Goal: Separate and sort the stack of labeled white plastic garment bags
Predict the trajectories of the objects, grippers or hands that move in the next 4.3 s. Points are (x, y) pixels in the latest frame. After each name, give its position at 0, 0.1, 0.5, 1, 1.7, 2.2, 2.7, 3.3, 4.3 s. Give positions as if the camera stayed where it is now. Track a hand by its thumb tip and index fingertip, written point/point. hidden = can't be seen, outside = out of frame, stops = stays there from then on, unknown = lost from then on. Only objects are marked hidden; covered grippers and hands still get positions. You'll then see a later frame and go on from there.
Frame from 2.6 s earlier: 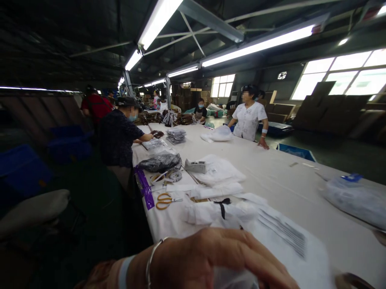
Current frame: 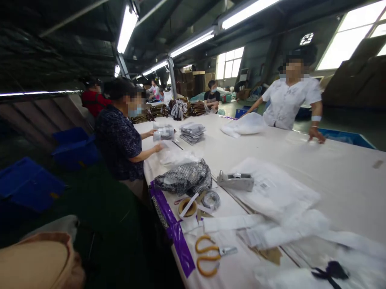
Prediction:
gray tape dispenser: (236, 182) (236, 182) (236, 182) (241, 182) (225, 156) (218, 158) (214, 159) stops
stack of labeled white plastic garment bags: (271, 189) (271, 189) (271, 189) (271, 189) (271, 189) (271, 189) (261, 187) (274, 191) (268, 192)

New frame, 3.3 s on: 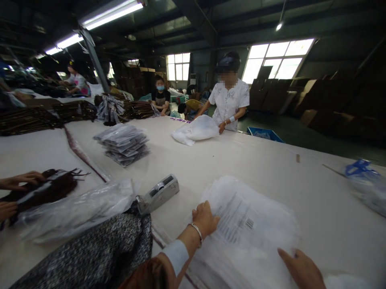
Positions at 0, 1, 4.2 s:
stack of labeled white plastic garment bags: (247, 234) (241, 238) outside
left hand: (219, 219)/(209, 203) (210, 214)/(199, 209) unknown
right hand: (281, 247)/(286, 255) (272, 233)/(282, 226) outside/(364, 270)

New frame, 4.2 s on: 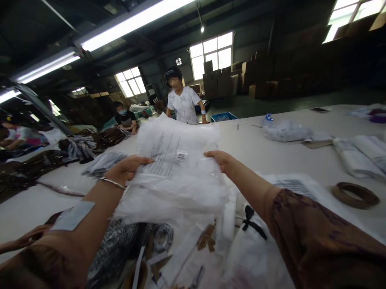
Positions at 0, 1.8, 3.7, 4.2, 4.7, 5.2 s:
stack of labeled white plastic garment bags: (175, 170) (265, 214) hidden hidden hidden hidden
right hand: (205, 156)/(202, 157) (360, 262)/(357, 266) unknown

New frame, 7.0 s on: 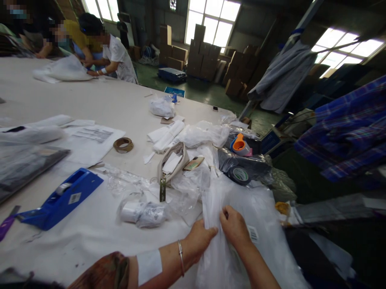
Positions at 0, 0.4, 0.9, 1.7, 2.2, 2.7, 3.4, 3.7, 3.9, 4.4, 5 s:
stack of labeled white plastic garment bags: (244, 233) (244, 235) (246, 238) (245, 237) (246, 238) (247, 238) (251, 241) (252, 241) (250, 238) stops
left hand: (219, 230)/(219, 221) (212, 222)/(215, 223) (215, 228)/(220, 228) (213, 235)/(218, 230) (217, 234)/(220, 227) (219, 233)/(219, 222) (222, 227)/(218, 217) (222, 214)/(220, 214) (213, 216)/(212, 207) (214, 199)/(214, 203) (215, 199)/(217, 201)
right hand: (224, 212)/(224, 218) (216, 221)/(220, 217) (228, 219)/(227, 220) (227, 218)/(227, 222) (227, 218)/(227, 221) (222, 221)/(222, 211) (230, 218)/(227, 215) (231, 218)/(228, 215) (235, 218)/(232, 213) (229, 219)/(226, 216) (219, 226)/(219, 223)

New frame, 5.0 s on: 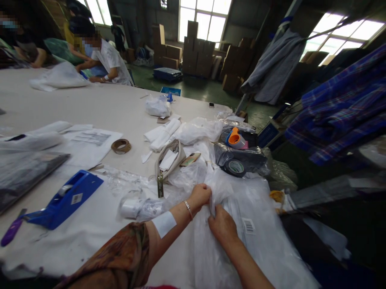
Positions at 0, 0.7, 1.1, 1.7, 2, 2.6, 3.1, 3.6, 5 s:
stack of labeled white plastic garment bags: (241, 226) (240, 229) (242, 229) (241, 230) (242, 231) (243, 234) (242, 240) (245, 240) (244, 231)
left hand: (210, 191)/(211, 193) (199, 213)/(199, 208) (211, 215)/(212, 217) (214, 210)/(216, 210) (208, 209)/(208, 208) (216, 219)/(212, 221) (226, 265)/(226, 260) (232, 281)/(230, 273) (231, 275)/(230, 274)
right hand: (214, 216)/(214, 213) (218, 214)/(217, 214) (219, 215)/(219, 217) (214, 222)/(217, 219) (226, 222)/(224, 220) (235, 222)/(231, 218) (237, 222)/(234, 217) (240, 222)/(236, 214) (217, 229)/(216, 225)

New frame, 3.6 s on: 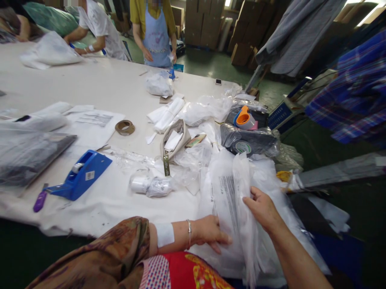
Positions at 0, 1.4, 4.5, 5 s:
stack of labeled white plastic garment bags: (247, 213) (248, 206) (238, 177) (238, 177)
right hand: (244, 198)/(240, 191) (221, 203)/(220, 200) unknown

